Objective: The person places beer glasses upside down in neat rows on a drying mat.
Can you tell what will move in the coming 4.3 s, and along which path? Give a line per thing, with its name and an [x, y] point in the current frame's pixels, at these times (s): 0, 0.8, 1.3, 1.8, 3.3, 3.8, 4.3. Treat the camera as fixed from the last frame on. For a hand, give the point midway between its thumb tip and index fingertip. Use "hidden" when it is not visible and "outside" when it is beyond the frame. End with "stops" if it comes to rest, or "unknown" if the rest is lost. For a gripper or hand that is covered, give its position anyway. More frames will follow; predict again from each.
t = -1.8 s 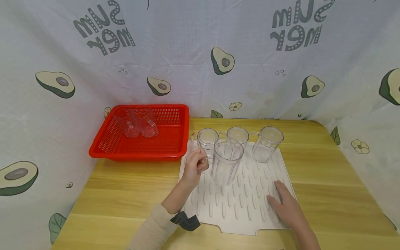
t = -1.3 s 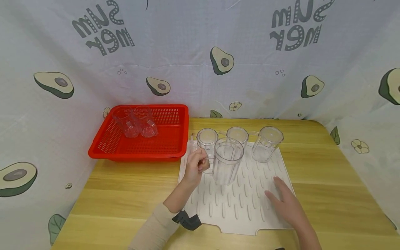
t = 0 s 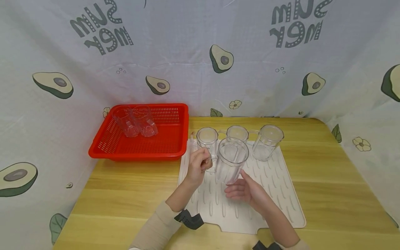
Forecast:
clear beer mug: [231, 162] [236, 167] [240, 181] [239, 183] [236, 185] [236, 182] [236, 181]
left hand: [213, 159] [218, 168] [222, 179] [222, 183] [216, 166] [220, 165] [222, 169]
right hand: [242, 178] [243, 171] [242, 171] [241, 169] [245, 166] [247, 165] [248, 170]

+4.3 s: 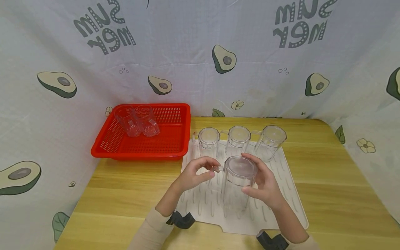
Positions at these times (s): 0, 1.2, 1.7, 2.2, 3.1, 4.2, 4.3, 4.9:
clear beer mug: [238, 182] [248, 182] [261, 178] [273, 176] [278, 171] [272, 168] [272, 168] [276, 169]
left hand: [224, 170] [237, 174] [251, 171] [263, 167] [271, 161] [261, 159] [261, 159] [265, 159]
right hand: [250, 171] [262, 178] [277, 175] [287, 173] [295, 167] [295, 169] [295, 170] [289, 168]

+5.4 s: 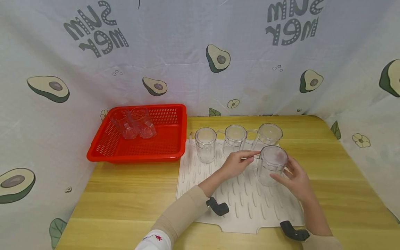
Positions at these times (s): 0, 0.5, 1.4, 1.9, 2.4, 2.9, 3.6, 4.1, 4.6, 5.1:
clear beer mug: [144, 124] [144, 124] [144, 124] [144, 124] [144, 124] [144, 124] [144, 124] [143, 123] [148, 128] [153, 132]
left hand: [265, 156] [266, 156] [243, 164] [225, 166] [195, 148] [164, 128] [156, 127] [158, 128] [155, 124] [153, 123]
right hand: [285, 164] [286, 165] [290, 177] [287, 188] [283, 193] stops

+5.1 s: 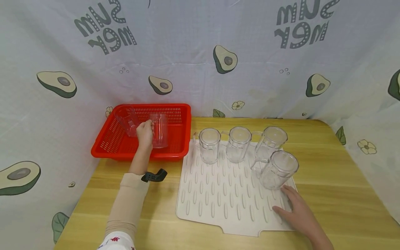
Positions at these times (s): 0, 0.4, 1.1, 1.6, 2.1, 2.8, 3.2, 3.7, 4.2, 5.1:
clear beer mug: [158, 131] [158, 125] [163, 119] [172, 120] [185, 126] [204, 139] [210, 144] [216, 149] [227, 156] [234, 162]
left hand: [158, 122] [154, 118] [155, 116] [158, 121] [169, 127] [186, 137] [191, 142] [196, 147] [208, 151] [214, 156]

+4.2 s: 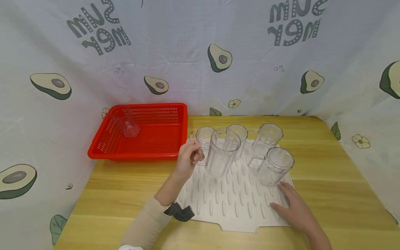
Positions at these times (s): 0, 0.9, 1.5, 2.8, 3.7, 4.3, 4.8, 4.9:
clear beer mug: [222, 153] [229, 159] [230, 160] [231, 162] [242, 172] [240, 183] [241, 186] [241, 186]
left hand: [204, 150] [211, 154] [212, 155] [212, 159] [224, 178] [224, 189] [226, 192] [227, 188]
right hand: [283, 196] [287, 202] [275, 196] [241, 176] [251, 163] [246, 162] [241, 167] [242, 167]

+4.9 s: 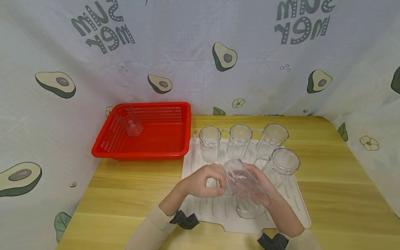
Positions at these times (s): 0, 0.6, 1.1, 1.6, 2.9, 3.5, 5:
clear beer mug: [245, 188] [246, 188] [242, 187] [242, 184] [245, 177] [247, 172] [246, 168]
left hand: [231, 190] [223, 168] [221, 169] [222, 170] [233, 168] [236, 164] [237, 161]
right hand: [246, 168] [248, 166] [250, 166] [253, 172] [256, 174] [258, 169] [257, 164]

